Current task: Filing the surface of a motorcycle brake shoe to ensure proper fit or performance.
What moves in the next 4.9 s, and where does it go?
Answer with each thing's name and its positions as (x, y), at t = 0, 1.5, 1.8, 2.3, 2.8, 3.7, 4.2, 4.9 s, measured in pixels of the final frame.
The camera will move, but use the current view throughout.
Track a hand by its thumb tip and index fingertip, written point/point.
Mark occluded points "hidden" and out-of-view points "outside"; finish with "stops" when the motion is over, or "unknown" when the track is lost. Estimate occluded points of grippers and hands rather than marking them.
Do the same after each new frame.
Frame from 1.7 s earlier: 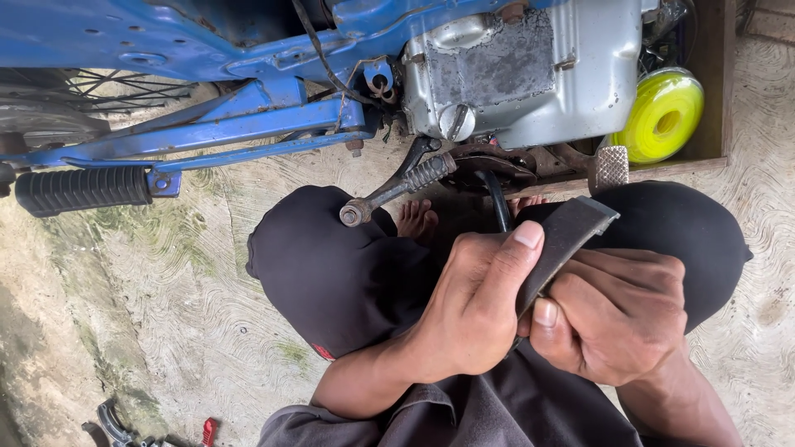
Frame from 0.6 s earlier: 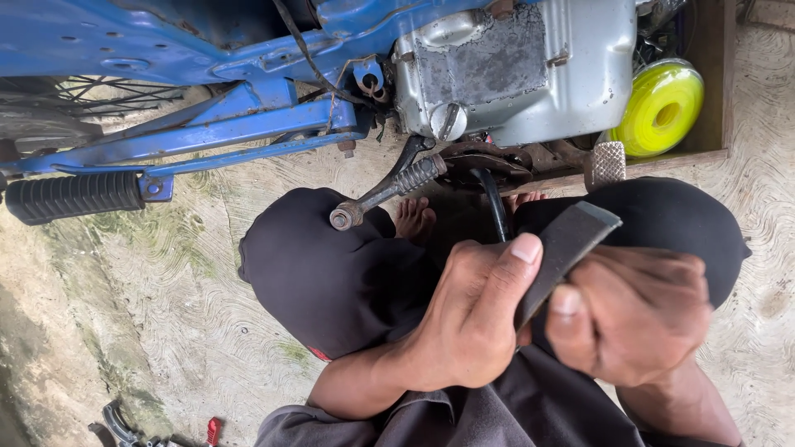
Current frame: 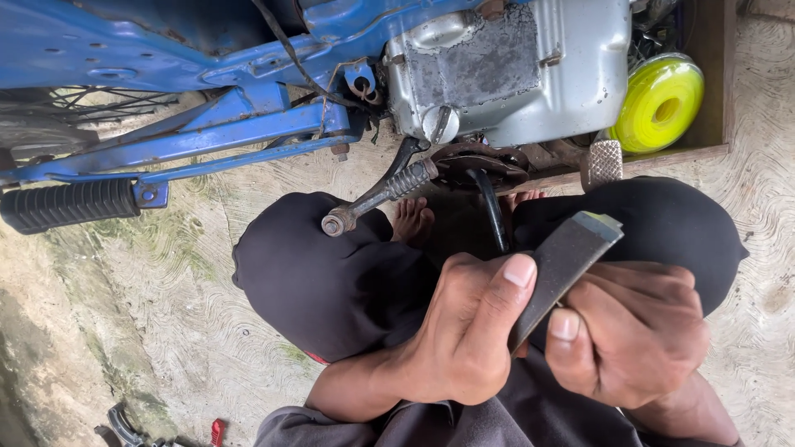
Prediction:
curved grey brake shoe: (563, 266) (586, 280) (562, 264) (595, 284) (585, 278) (578, 268) (574, 261) (572, 258)
small piece of sandpaper: hidden (610, 294) (637, 315) (627, 292) (603, 300) hidden hidden hidden
left hand: (524, 274)/(515, 337) (551, 299)/(534, 337) (516, 287)/(523, 335) (567, 314)/(544, 344) (555, 303)/(533, 343) (551, 294)/(535, 334) (546, 288)/(533, 327) (547, 281)/(525, 327)
right hand: (554, 299)/(558, 314) (610, 291)/(601, 302) (634, 313)/(635, 350) (631, 297)/(620, 331) (604, 302)/(589, 304) (568, 315)/(563, 303) (567, 307)/(566, 308) (552, 313)/(560, 321)

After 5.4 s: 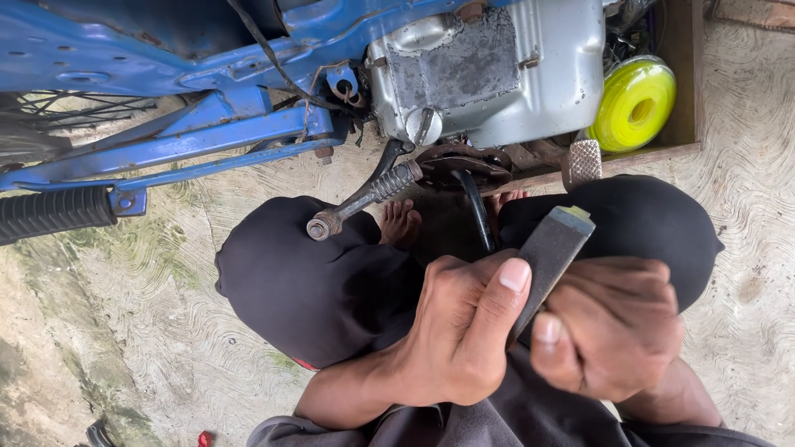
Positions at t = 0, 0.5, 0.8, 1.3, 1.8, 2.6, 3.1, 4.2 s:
curved grey brake shoe: (548, 258) (552, 260) (554, 263) (554, 272) (563, 283) (562, 284) (558, 285) (560, 291)
small piece of sandpaper: hidden hidden hidden (566, 300) (597, 284) hidden hidden hidden
left hand: (524, 277)/(502, 330) (527, 279)/(507, 330) (528, 282)/(508, 332) (526, 286)/(508, 336) (532, 304)/(509, 348) (533, 306)/(510, 350) (530, 306)/(507, 350) (533, 315)/(508, 352)
right hand: (542, 304)/(559, 340) (539, 301)/(548, 303) (544, 309)/(553, 331) (561, 295)/(560, 295) (595, 278)/(584, 296) (585, 286)/(582, 322) (587, 281)/(589, 324) (593, 297)/(591, 322)

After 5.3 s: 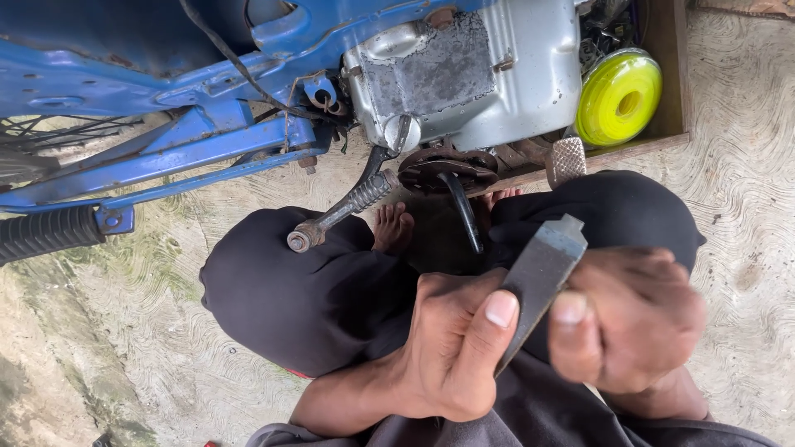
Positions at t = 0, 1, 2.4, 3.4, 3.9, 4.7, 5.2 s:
curved grey brake shoe: (538, 281) (492, 259) (520, 273) (520, 272) (522, 269) (516, 263) (513, 259)
left hand: (513, 303)/(497, 343) (457, 284)/(519, 277) (494, 280)/(502, 333) (492, 273)/(498, 334) (494, 274)/(500, 334) (492, 270)/(498, 333) (494, 271)/(501, 323)
right hand: (568, 284)/(573, 328) (549, 264)/(548, 260) (532, 298)/(536, 323) (525, 299)/(541, 329) (526, 293)/(543, 336) (524, 284)/(539, 323) (521, 275)/(533, 318)

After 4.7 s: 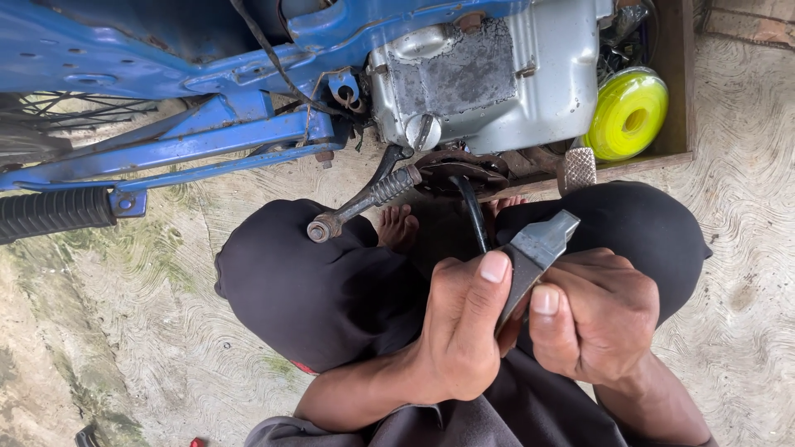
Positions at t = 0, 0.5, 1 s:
right hand: (533, 284)/(545, 323) (530, 275)/(540, 318) (528, 280)/(531, 310)

